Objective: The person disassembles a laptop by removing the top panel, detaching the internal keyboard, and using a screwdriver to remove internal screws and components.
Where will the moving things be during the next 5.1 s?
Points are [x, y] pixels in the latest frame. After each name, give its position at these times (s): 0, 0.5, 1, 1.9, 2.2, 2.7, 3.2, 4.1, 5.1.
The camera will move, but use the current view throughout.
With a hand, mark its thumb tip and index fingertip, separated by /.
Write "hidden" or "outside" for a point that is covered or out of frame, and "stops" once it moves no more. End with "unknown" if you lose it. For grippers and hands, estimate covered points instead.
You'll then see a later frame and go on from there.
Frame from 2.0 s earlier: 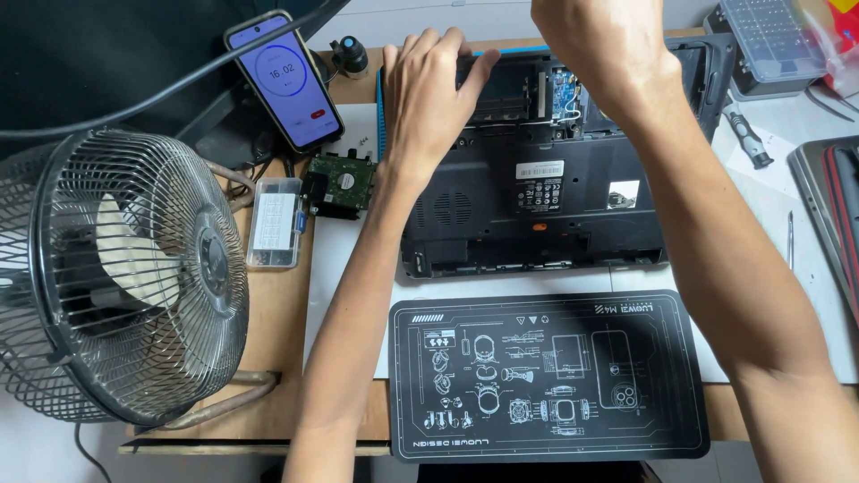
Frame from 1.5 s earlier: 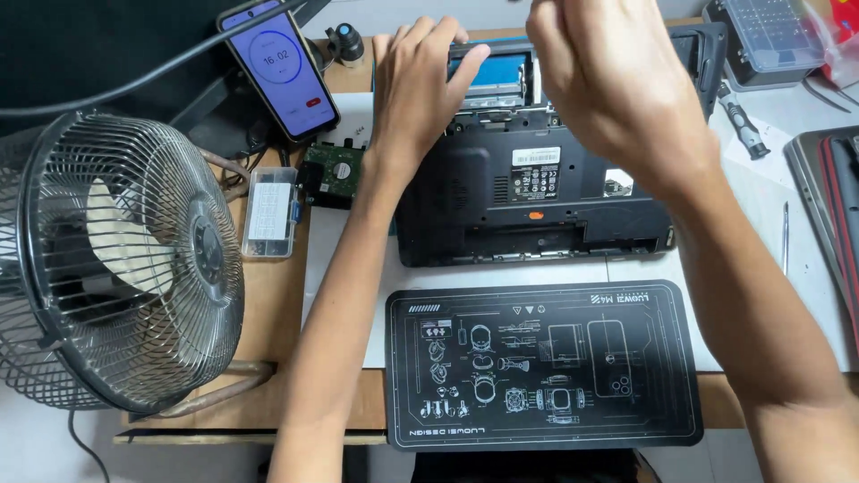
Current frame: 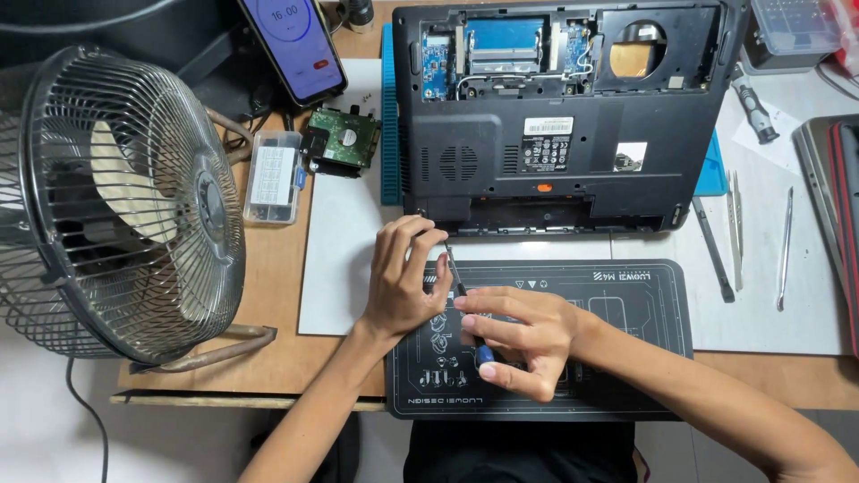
screwdriver with black and blue handle: [467, 306] [450, 306] [444, 306] [428, 310] [430, 312] [554, 219] [554, 185] [517, 203] [571, 262]
left hand: [439, 254]/[441, 236] [451, 257]/[446, 231] [447, 244]/[438, 223] [448, 240]/[443, 225] [447, 239]/[442, 225] [456, 243]/[444, 227] [446, 237]/[447, 234] [461, 245]/[448, 239] [388, 215]/[392, 180]
right hand: [488, 362]/[474, 330] [447, 333]/[438, 346] [443, 347]/[443, 356] [418, 354]/[417, 359] [419, 356]/[426, 362] [579, 220]/[632, 223] [587, 174]/[634, 159] [532, 191]/[569, 166] [586, 287]/[577, 261]

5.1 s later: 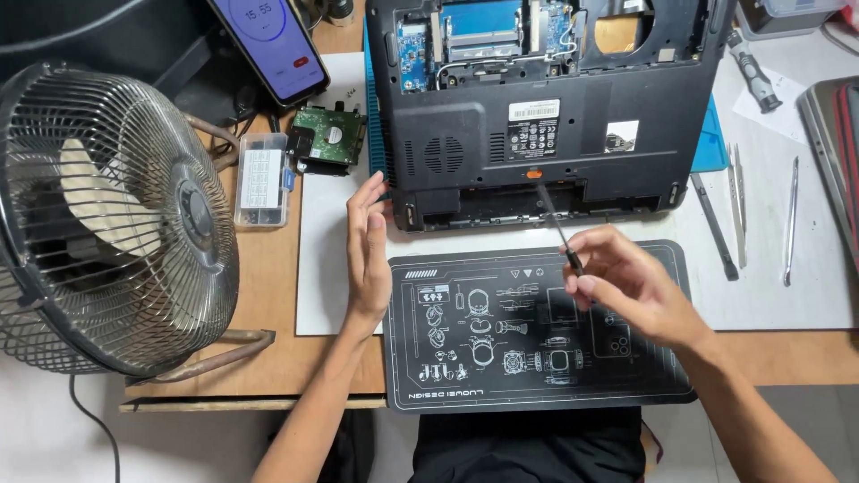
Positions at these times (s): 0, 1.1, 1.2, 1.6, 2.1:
black laptop: [540, 107] [538, 124] [539, 123] [530, 120] [547, 137]
screwdriver with black and blue handle: [569, 252] [771, 188] [771, 176] [774, 189] [779, 212]
left hand: [374, 215]/[377, 178] [388, 86]/[361, 49] [395, 82]/[374, 49] [397, 71]/[385, 56] [385, 126]/[349, 86]
right hand: [584, 278]/[574, 251] [774, 196]/[779, 188] [777, 179]/[787, 161] [721, 99]/[710, 74] [799, 106]/[758, 103]

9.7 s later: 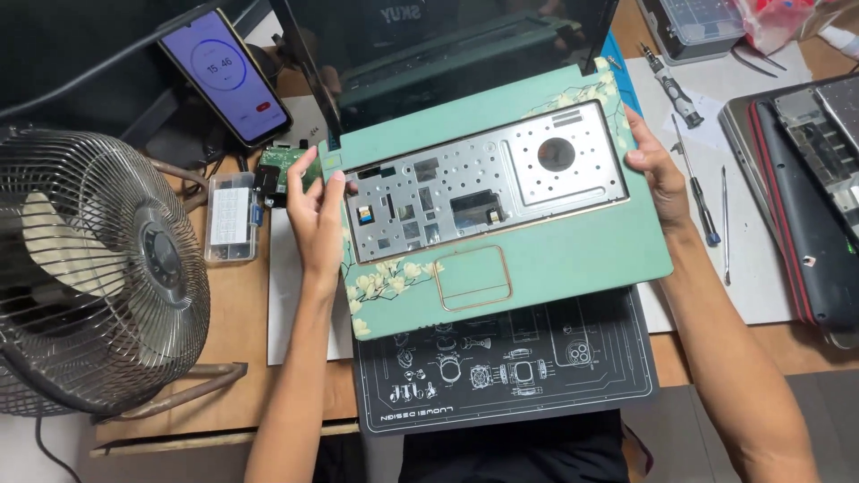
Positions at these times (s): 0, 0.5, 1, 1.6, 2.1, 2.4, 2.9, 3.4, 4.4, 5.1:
mint green floral laptop top panel: [497, 208] [528, 209] [545, 234] [537, 227] [543, 233] [539, 231] [512, 229] stops
black laptop keyboard with silver back: [844, 121] [844, 121] [844, 121] [844, 121] [844, 121] [844, 121] outside outside [526, 162] [509, 200]
left hand: [336, 175]/[320, 151] [374, 184]/[358, 176] [422, 196]/[422, 169] [411, 189]/[404, 162] [412, 191]/[392, 160] [446, 189]/[418, 160] [811, 198]/[830, 172] [820, 162]/outside [401, 174]/[398, 165] [410, 194]/[398, 160]
right hand: [629, 154]/[603, 99] [656, 152]/[651, 112] [682, 196]/[683, 167] [672, 204]/[672, 176] [670, 216]/[679, 171] [671, 214]/[698, 160] outside outside [667, 172]/[669, 127] [611, 209]/[615, 150]

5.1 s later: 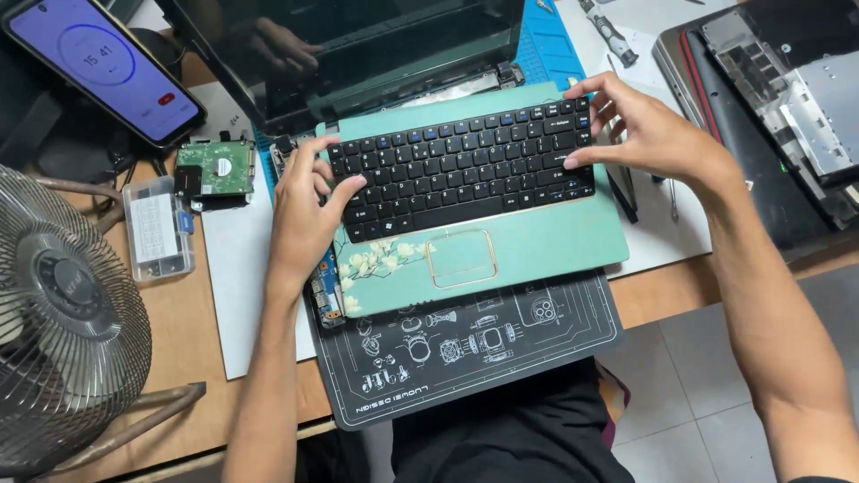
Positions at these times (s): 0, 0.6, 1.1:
mint green floral laptop top panel: [472, 208] [477, 206] [482, 194]
left hand: [359, 177]/[339, 141] [351, 179]/[332, 145] [337, 165]/[305, 127]
right hand: [569, 164]/[566, 101] [572, 139]/[586, 102] [593, 105]/[595, 109]

